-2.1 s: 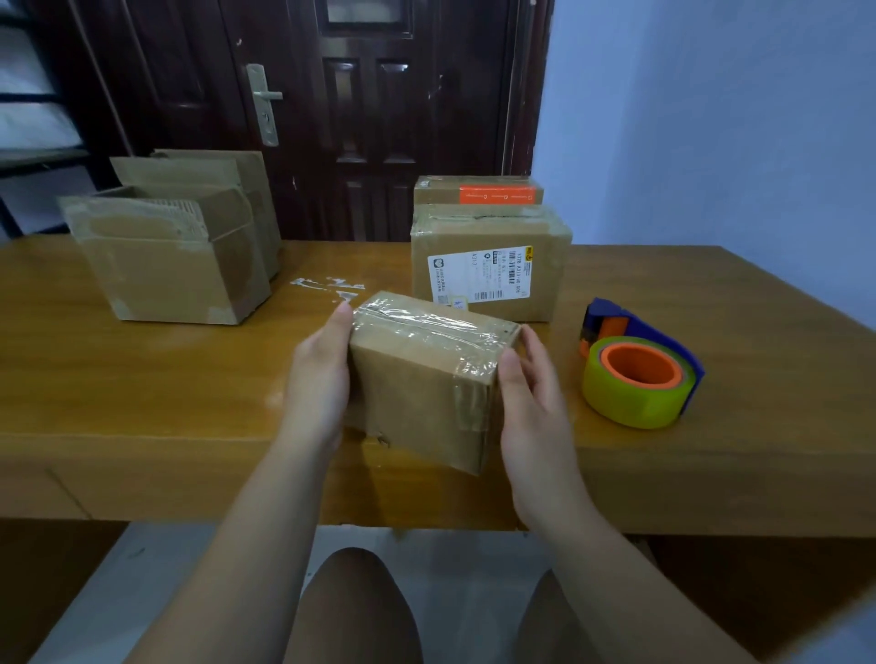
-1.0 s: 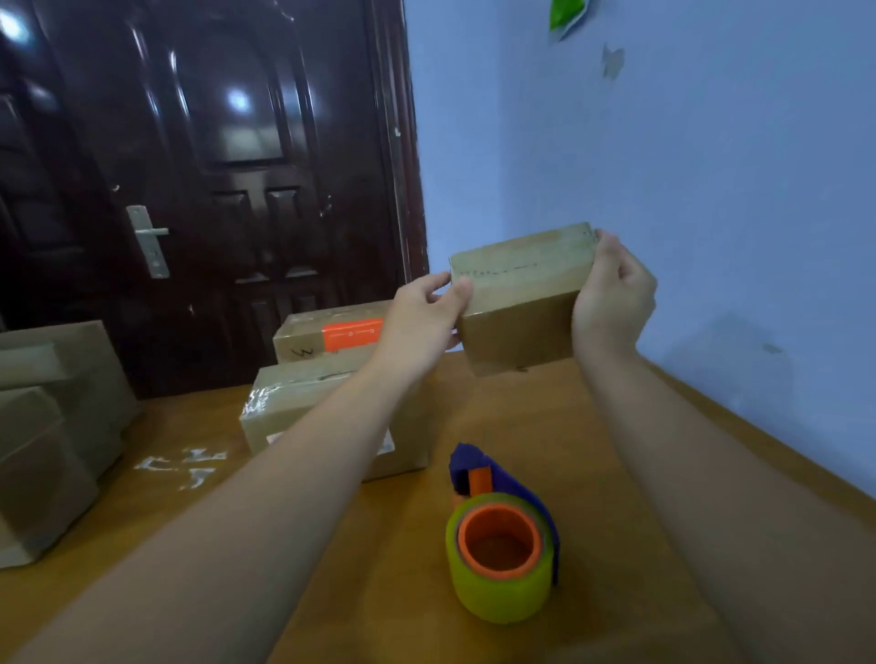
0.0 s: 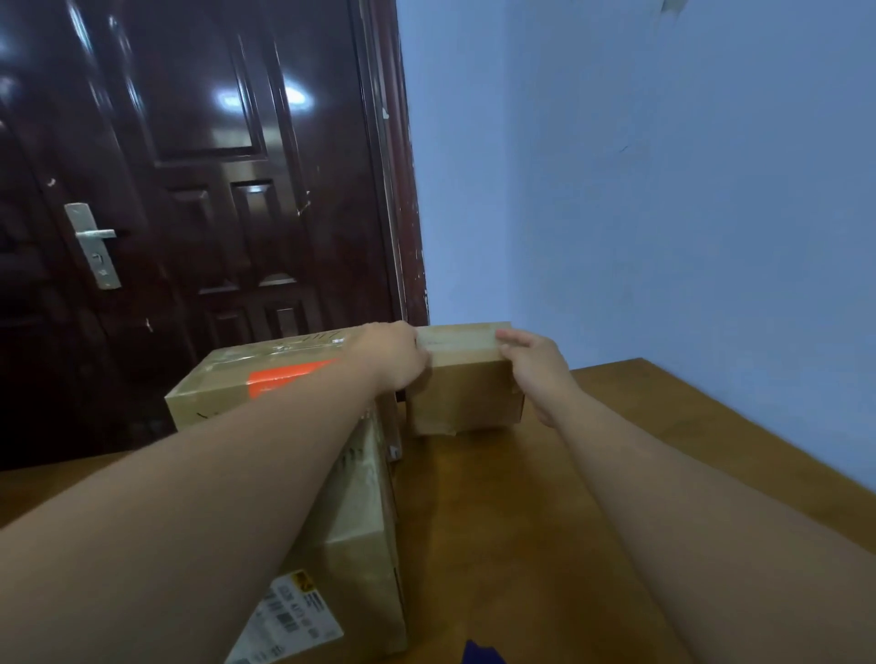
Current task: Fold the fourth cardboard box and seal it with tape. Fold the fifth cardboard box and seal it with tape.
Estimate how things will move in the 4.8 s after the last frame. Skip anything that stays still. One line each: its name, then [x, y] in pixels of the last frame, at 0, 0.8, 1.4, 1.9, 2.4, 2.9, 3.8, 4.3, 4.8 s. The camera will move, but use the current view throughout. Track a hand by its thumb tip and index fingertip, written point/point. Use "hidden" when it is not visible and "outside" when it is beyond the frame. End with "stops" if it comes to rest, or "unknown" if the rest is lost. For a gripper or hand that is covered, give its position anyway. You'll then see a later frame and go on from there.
small taped cardboard box: [463, 378] [449, 410] stops
left hand: [420, 345]/[411, 353] [369, 322]/[384, 315] outside outside outside unknown
right hand: [506, 348]/[492, 331] [446, 327]/[437, 307] outside outside outside unknown

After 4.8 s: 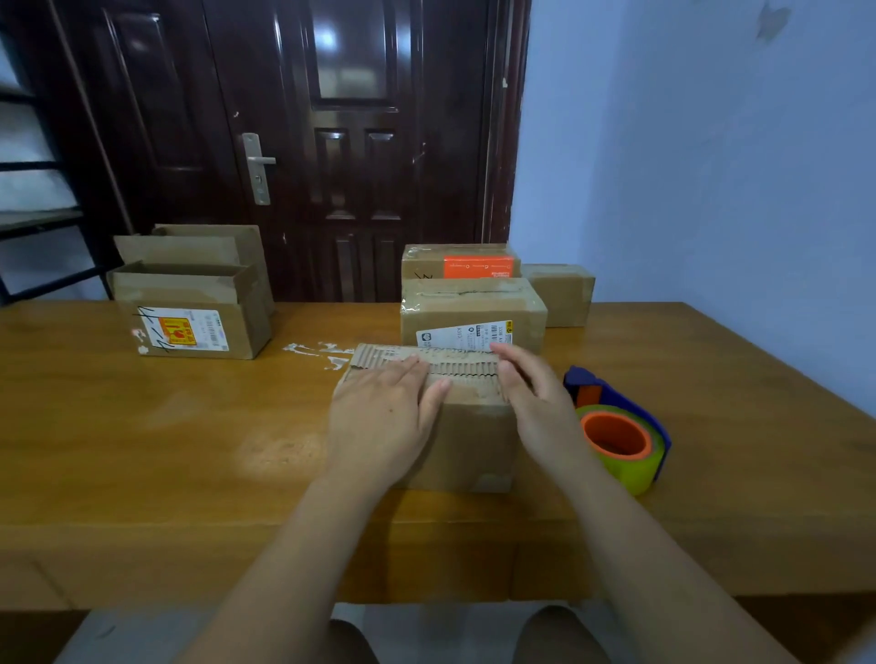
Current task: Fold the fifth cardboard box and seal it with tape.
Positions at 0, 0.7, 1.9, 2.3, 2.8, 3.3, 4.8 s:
plain cardboard box with worn flaps: [438, 418] [463, 419] [447, 414] stops
blue and orange tape dispenser with yellow roll: [617, 434] [601, 393] [479, 318] [453, 318] [430, 312] [419, 311] [434, 307]
left hand: [447, 379]/[427, 356] [475, 378]/[445, 356] [442, 274]/[469, 316] [408, 316]/[416, 315] [361, 323]/[331, 302] [354, 345]/[321, 306] [366, 363]/[334, 330]
right hand: [497, 359]/[482, 346] [611, 412]/[600, 406] [477, 306]/[491, 255] [441, 321]/[448, 248] [440, 319]/[453, 253] [420, 306]/[433, 245] [455, 332]/[447, 260]

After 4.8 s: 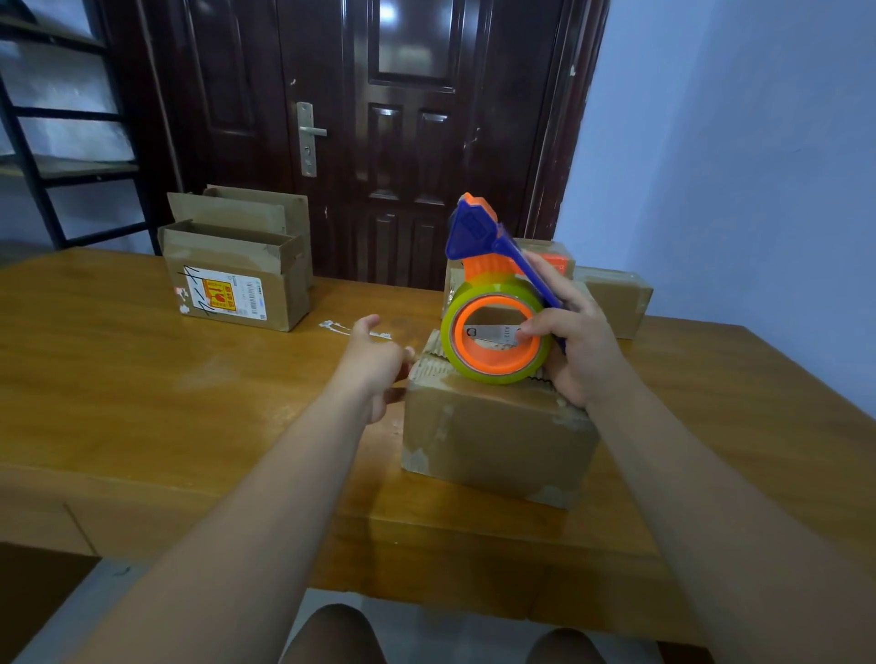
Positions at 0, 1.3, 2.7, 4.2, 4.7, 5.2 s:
plain cardboard box with worn flaps: [495, 422] [507, 427] [516, 425] [527, 437] [531, 439] [533, 441]
blue and orange tape dispenser with yellow roll: [495, 304] [492, 305] [540, 320] [619, 344] [650, 344] [694, 391]
left hand: [408, 352]/[378, 313] [465, 358]/[449, 330] [463, 358]/[452, 321] [471, 359]/[463, 323] stops
right hand: [514, 333]/[513, 254] [496, 303]/[503, 247] [520, 322]/[509, 240] [592, 322]/[569, 262] [632, 323]/[642, 259] [671, 372]/[666, 311]

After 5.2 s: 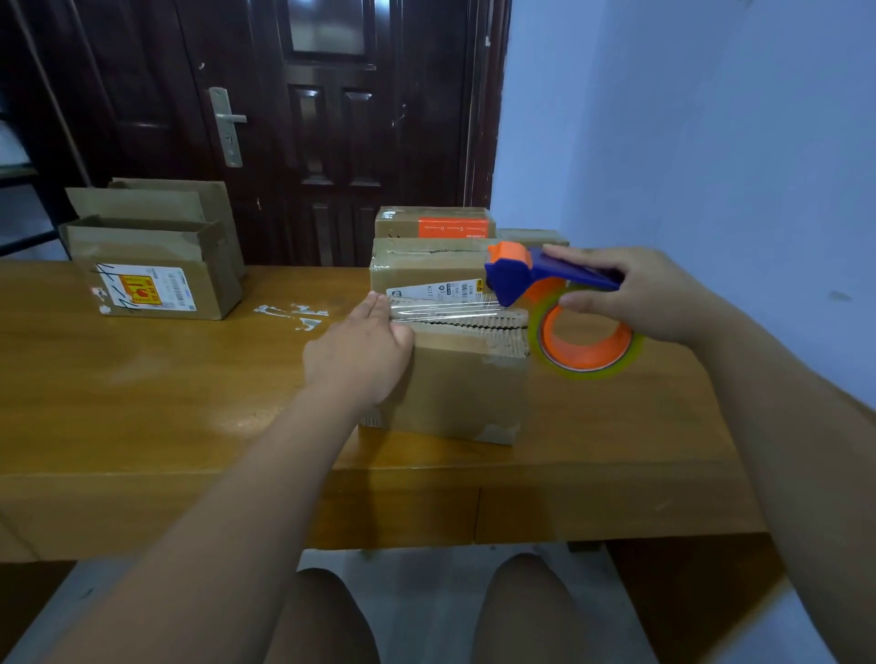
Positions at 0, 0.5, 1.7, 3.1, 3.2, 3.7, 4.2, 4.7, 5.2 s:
plain cardboard box with worn flaps: [441, 372] [441, 370] [343, 373] [340, 368] [342, 368] [341, 366] [342, 369] [340, 368] [340, 382]
blue and orange tape dispenser with yellow roll: [572, 311] [568, 343] [515, 350] [535, 361] [539, 376] [541, 420] [554, 408] [557, 401] [549, 393]
left hand: [391, 313]/[386, 284] [391, 315]/[388, 285] [444, 350]/[413, 302] [458, 391]/[427, 358] [465, 392]/[431, 359] [460, 359]/[436, 317] [434, 340]/[428, 304] [430, 347]/[434, 321] [440, 365]/[440, 302]
right hand: [554, 298]/[542, 244] [560, 335]/[557, 280] [511, 344]/[514, 283] [493, 344]/[470, 336] [504, 363]/[487, 361] [523, 387]/[486, 423] [525, 401]/[500, 424] [552, 400]/[509, 418] [554, 385]/[503, 396]

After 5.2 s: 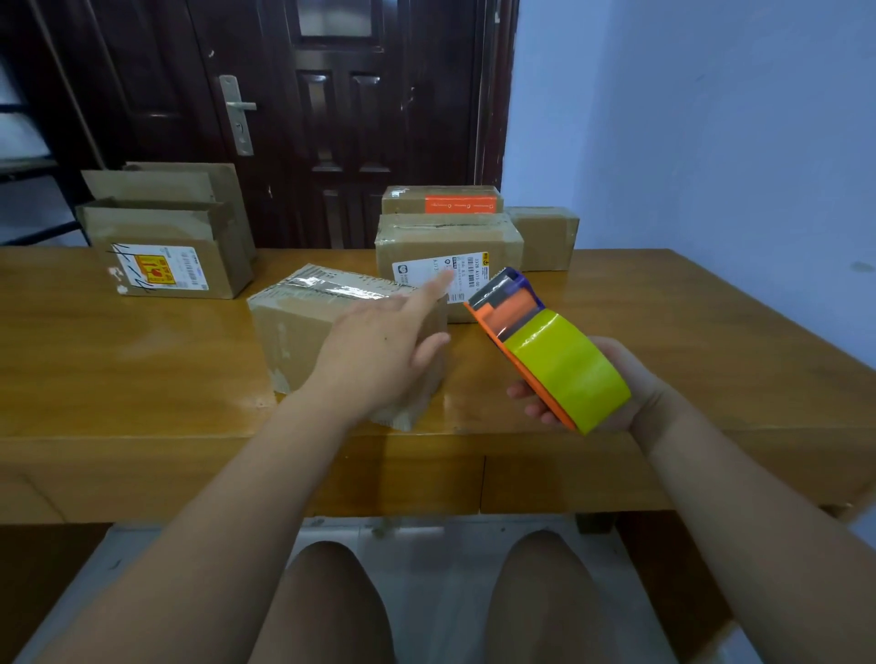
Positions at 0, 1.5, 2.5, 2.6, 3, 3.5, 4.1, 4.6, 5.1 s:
plain cardboard box with worn flaps: [345, 342] [324, 317] [324, 317] [324, 317] [324, 317] [324, 317] [324, 317] [324, 317] [313, 314]
blue and orange tape dispenser with yellow roll: [553, 355] [453, 296] [480, 276] [478, 271] [444, 271] [414, 277] [410, 282] [408, 305] [402, 309]
left hand: [444, 330]/[444, 267] [388, 236]/[395, 247] [370, 251]/[380, 247] [361, 242]/[372, 241] [314, 257]/[324, 260] [245, 271]/[253, 282] [255, 285]/[261, 296] [265, 297]/[265, 306] [260, 322]/[262, 280]
right hand: [558, 344]/[507, 360] [467, 268]/[442, 278] [473, 297]/[497, 212] [467, 300]/[490, 234] [433, 298]/[455, 227] [401, 298]/[416, 240] [397, 293]/[404, 245] [400, 308]/[398, 264] [389, 301]/[386, 266]

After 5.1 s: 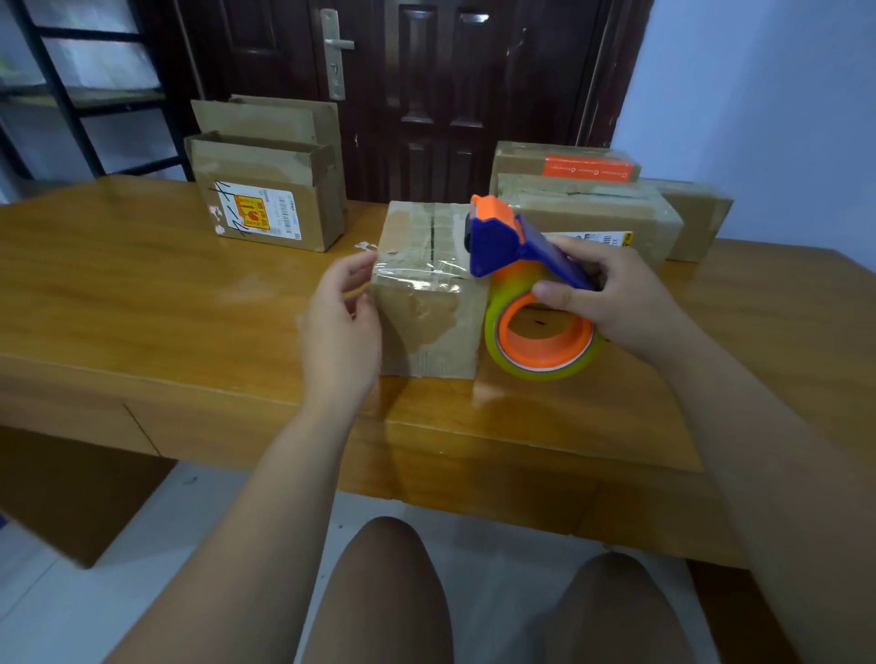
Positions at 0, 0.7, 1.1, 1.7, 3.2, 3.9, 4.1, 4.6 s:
plain cardboard box with worn flaps: [430, 290] [424, 287] [423, 286] [432, 283] [445, 271] [456, 280] stops
blue and orange tape dispenser with yellow roll: [537, 297] [541, 286] [566, 288] [617, 299] [588, 348] [599, 368] [600, 364] [616, 363]
left hand: [368, 290]/[375, 243] [451, 293]/[452, 260] [414, 314]/[429, 268] [422, 296]/[436, 264] [484, 354]/[484, 303] [501, 329]/[467, 347] [575, 357]/[512, 355] [573, 363]/[582, 356]
right hand: [527, 287]/[522, 241] [539, 283]/[538, 230] [558, 302]/[547, 208] [616, 301]/[610, 217] [546, 323]/[518, 296] [588, 329]/[580, 361] [596, 328]/[574, 358] [618, 328]/[582, 350]

